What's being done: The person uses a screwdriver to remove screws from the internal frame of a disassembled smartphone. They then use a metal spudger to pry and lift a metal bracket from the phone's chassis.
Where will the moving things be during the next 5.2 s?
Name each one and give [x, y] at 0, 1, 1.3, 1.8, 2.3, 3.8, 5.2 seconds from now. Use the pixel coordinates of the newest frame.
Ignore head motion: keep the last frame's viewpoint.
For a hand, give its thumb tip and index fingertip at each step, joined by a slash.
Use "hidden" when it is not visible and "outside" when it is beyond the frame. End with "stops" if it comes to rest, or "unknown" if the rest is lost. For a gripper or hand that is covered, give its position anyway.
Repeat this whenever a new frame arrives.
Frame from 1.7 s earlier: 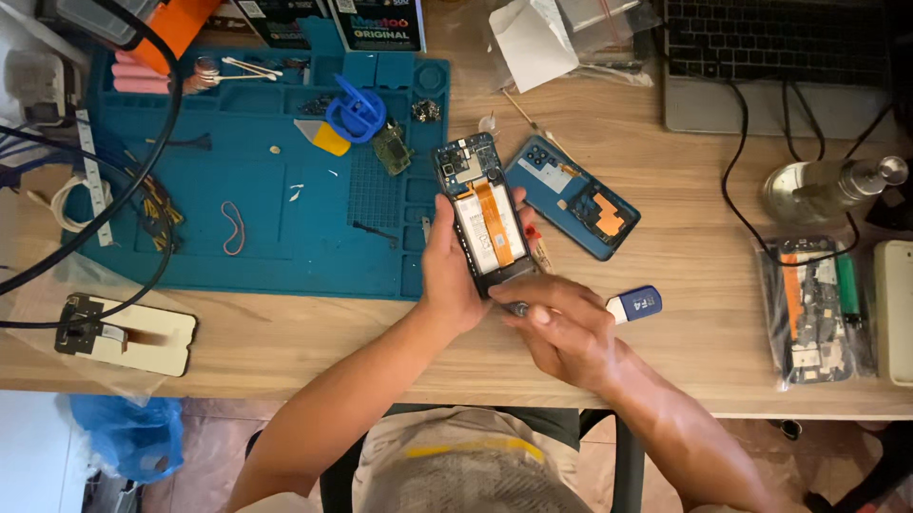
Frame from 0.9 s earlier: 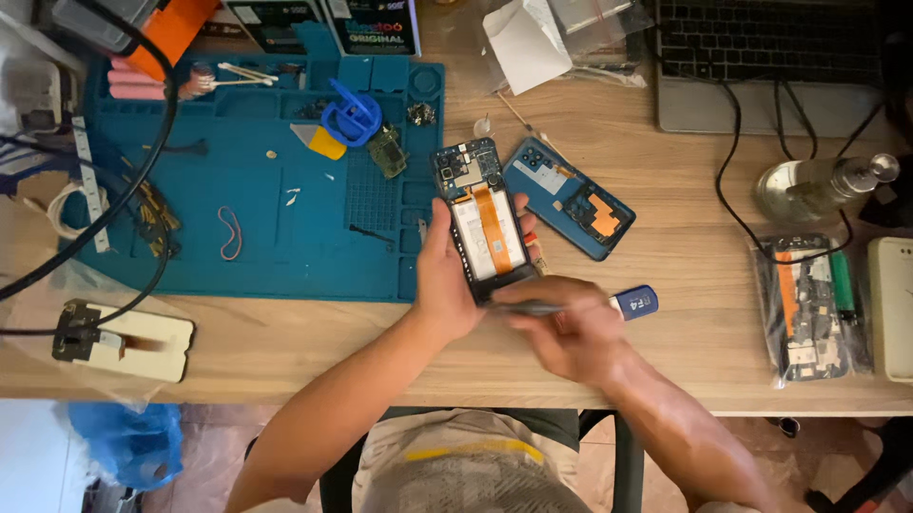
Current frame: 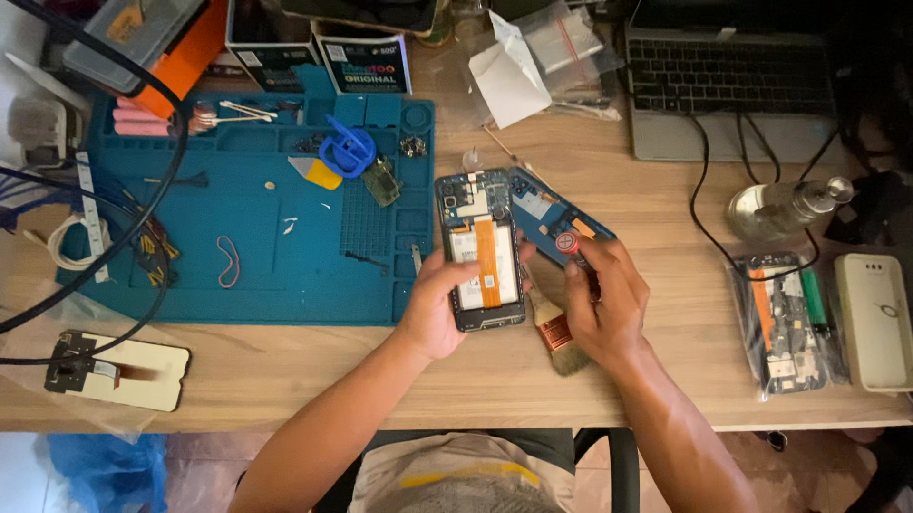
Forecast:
opened smartphone with exposed battery: [481, 249] [506, 283] [517, 293] [529, 305] [532, 311] [492, 285] [498, 284]
red-capped precision screwdriver: [581, 264] [578, 265] [589, 253] [584, 263] [585, 261] [552, 291] [562, 279]
left hand: [489, 261]/[503, 228] [504, 249]/[517, 270] [512, 271]/[527, 281] [520, 292]/[527, 302] [527, 299]/[524, 311] [492, 271]/[489, 264] [460, 259]/[480, 256]
right hand: [576, 260]/[571, 239] [544, 275]/[545, 250] [544, 272]/[554, 230] [531, 283]/[552, 232] [532, 284]/[552, 231] [512, 311]/[525, 299] [523, 305]/[530, 285]

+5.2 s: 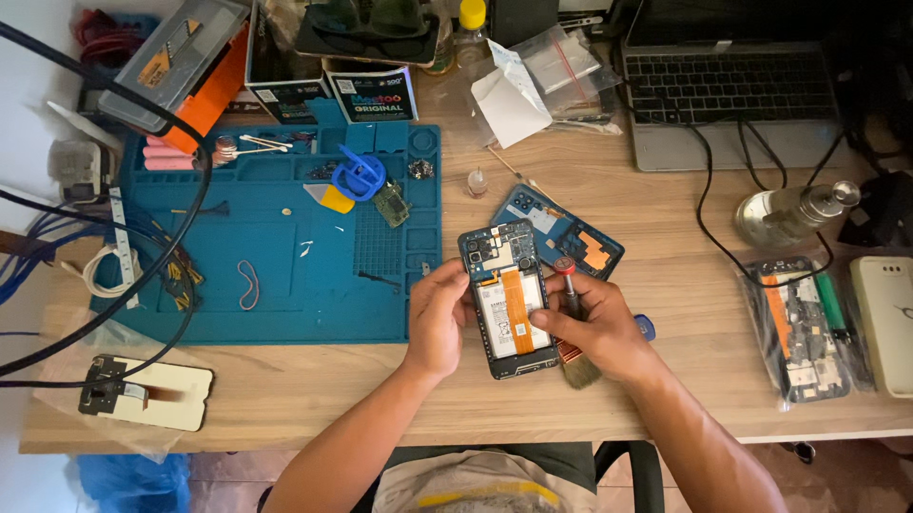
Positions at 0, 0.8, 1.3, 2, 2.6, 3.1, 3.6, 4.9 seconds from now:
opened smartphone with exposed battery: [508, 299] [506, 303] [492, 312] [501, 322] [521, 339] [508, 339] [511, 339] [506, 323]
red-capped precision screwdriver: [571, 292] [569, 297] [580, 283] [609, 272] [570, 292] [582, 280] [579, 281] [600, 270]
left hand: [469, 276]/[489, 272] [480, 275]/[492, 284] [490, 278]/[486, 276] [506, 292]/[510, 284] [529, 323]/[530, 305] [513, 313]/[515, 299] [516, 313]/[520, 297] [519, 299]/[510, 282]
right hand: [533, 319]/[540, 300] [533, 321]/[538, 304] [546, 300]/[544, 283] [576, 275]/[576, 262] [540, 313]/[541, 255] [551, 300]/[541, 261] [549, 306]/[541, 268] [566, 276]/[564, 262]

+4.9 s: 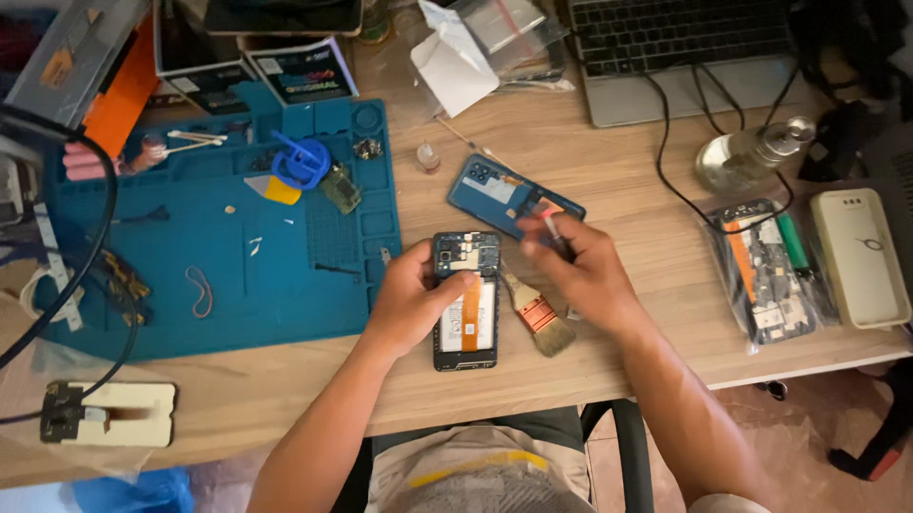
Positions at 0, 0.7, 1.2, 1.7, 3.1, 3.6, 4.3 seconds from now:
opened smartphone with exposed battery: [466, 301] [465, 319] [465, 328] stops
red-capped precision screwdriver: [556, 235] [523, 255] [573, 220] [569, 222] [565, 225] [579, 225] [554, 246]
black motherboard cover bracket with copper patch: [549, 209] [549, 209] [549, 209] [549, 209] [545, 205] [562, 193] [501, 272]
left hand: [477, 275]/[466, 258] [450, 287]/[437, 255] [449, 289]/[436, 269] [444, 282]/[431, 264] [442, 275]/[429, 252] [442, 273]/[429, 250] [466, 282]/[467, 257]
right hand: [522, 246]/[519, 231] [501, 270]/[496, 256] [552, 240]/[565, 215] [556, 240]/[562, 221] [552, 233]/[552, 207] [570, 213]/[575, 202] [512, 244]/[503, 245]

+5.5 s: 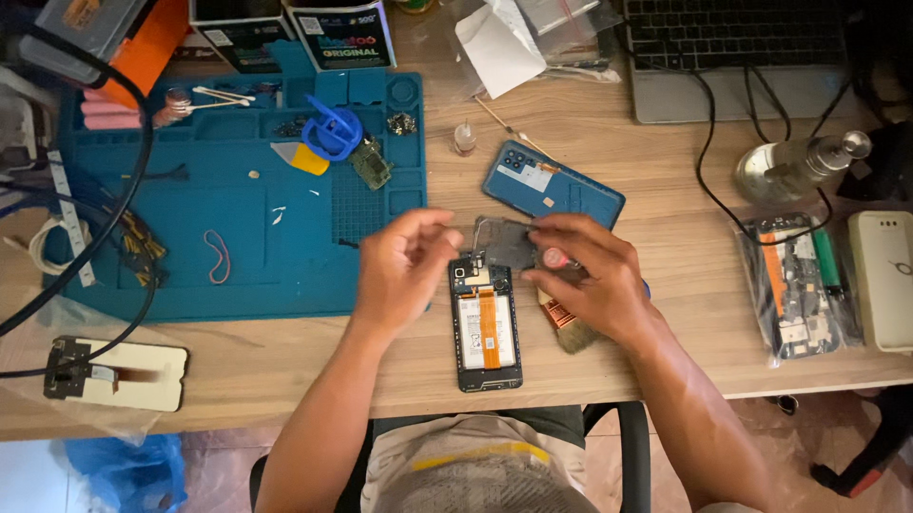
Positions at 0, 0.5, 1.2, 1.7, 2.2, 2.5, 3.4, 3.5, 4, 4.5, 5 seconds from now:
opened smartphone with exposed battery: [485, 322] [485, 322] [485, 322] [485, 322] [485, 322] [485, 322] [485, 322] [485, 322] [467, 328] [464, 364] [471, 350]
red-capped precision screwdriver: [566, 264] [524, 283] [518, 280] [518, 281] [516, 282] [516, 281] [513, 282] [515, 283] [513, 301] [517, 328] [542, 285]
black motherboard cover bracket with copper patch: [505, 242] [476, 268] [476, 268] [476, 267] [475, 268] [476, 267] [476, 268] [477, 270] [481, 281] [481, 313] [494, 297]
left hand: [456, 238]/[453, 217] [438, 267]/[448, 254] [449, 297]/[451, 266] [450, 289]/[453, 264] [448, 274]/[450, 268] [443, 276]/[447, 272] [450, 286]/[450, 269] [454, 290]/[451, 256] [501, 379]/[462, 323] [450, 416]/[473, 379] [479, 398]/[491, 386]
right hand: [524, 270]/[530, 240] [504, 284]/[495, 266] [501, 280]/[489, 261] [507, 279]/[493, 262] [504, 280]/[492, 261] [512, 276]/[490, 262] [506, 282]/[494, 268] [508, 284]/[495, 271] [497, 308]/[508, 289] [508, 324]/[511, 323] [512, 305]/[509, 252]

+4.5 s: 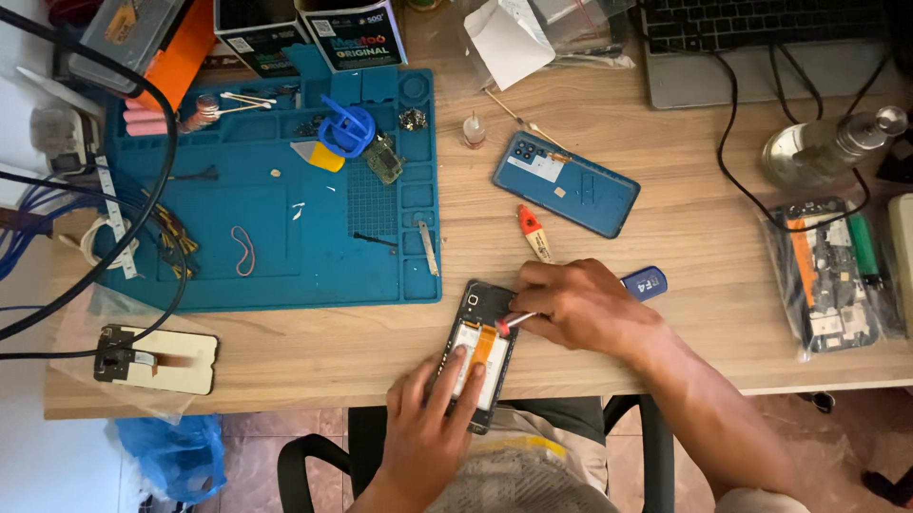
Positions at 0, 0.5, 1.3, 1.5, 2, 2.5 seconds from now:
opened smartphone with exposed battery: [475, 355] [480, 341] [488, 293] [483, 293] [494, 291] [494, 312]
red-capped precision screwdriver: [524, 318] [548, 275] [564, 225] [557, 224] [560, 242] [551, 256]
black motherboard cover bracket with copper patch: [488, 304] [498, 287] [505, 238] [496, 237] [494, 242] [490, 264]
left hand: [457, 404]/[480, 368] [484, 386]/[493, 373] [476, 228]/[483, 220] [461, 232]/[470, 226] [458, 245]/[464, 235] [454, 241]/[462, 256]
right hand: [513, 314]/[517, 313] [517, 295]/[516, 243] [520, 233]/[519, 244] [515, 233]/[517, 245] [511, 254]/[535, 270] [510, 270]/[542, 283]

